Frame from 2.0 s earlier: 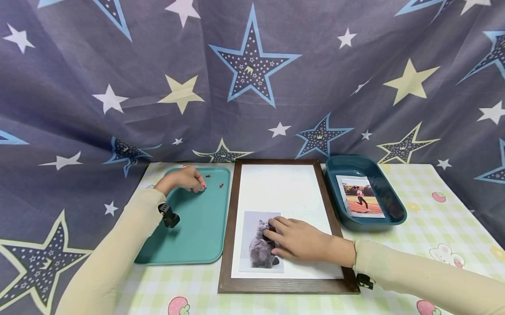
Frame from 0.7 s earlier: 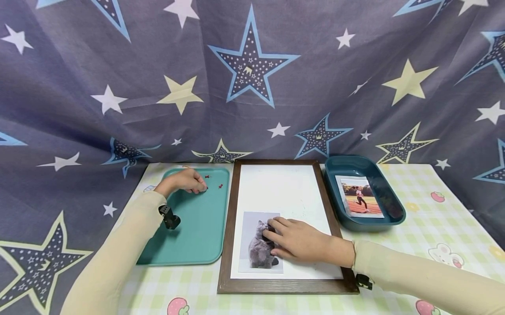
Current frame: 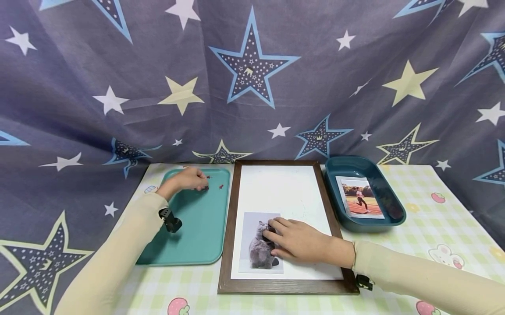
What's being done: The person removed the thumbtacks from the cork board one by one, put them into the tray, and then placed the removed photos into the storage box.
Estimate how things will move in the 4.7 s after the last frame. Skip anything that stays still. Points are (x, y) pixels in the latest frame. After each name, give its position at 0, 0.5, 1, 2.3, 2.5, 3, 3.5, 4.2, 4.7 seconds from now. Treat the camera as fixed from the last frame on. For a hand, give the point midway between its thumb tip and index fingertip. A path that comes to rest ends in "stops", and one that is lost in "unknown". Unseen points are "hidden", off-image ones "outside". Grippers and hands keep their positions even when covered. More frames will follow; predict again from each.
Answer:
left hand: (201, 184) (225, 183) (238, 197) (242, 206) (241, 205) (243, 207) (246, 214) (246, 220) (246, 221)

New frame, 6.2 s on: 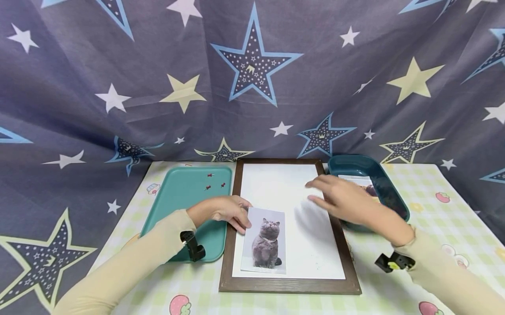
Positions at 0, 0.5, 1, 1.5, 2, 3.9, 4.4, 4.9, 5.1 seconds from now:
grey cat photo: (264, 241) (266, 240) (266, 238) (264, 237) (265, 233) (327, 180) (342, 178) (347, 177) (350, 178)
left hand: (245, 214) (242, 222) (244, 221) (244, 216) (246, 213) (303, 168) (318, 166) (324, 163) (327, 167)
right hand: (300, 192) (353, 163) (374, 170) (381, 175) (381, 177) (380, 180) unknown

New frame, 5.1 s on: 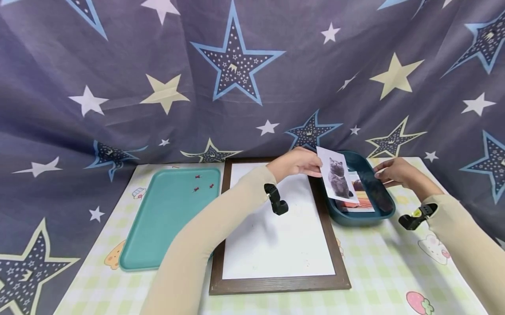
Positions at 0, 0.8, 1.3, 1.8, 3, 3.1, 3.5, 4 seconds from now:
grey cat photo: (336, 175) (345, 182) (346, 185) (344, 186) (349, 188) stops
left hand: (314, 165) (326, 172) stops

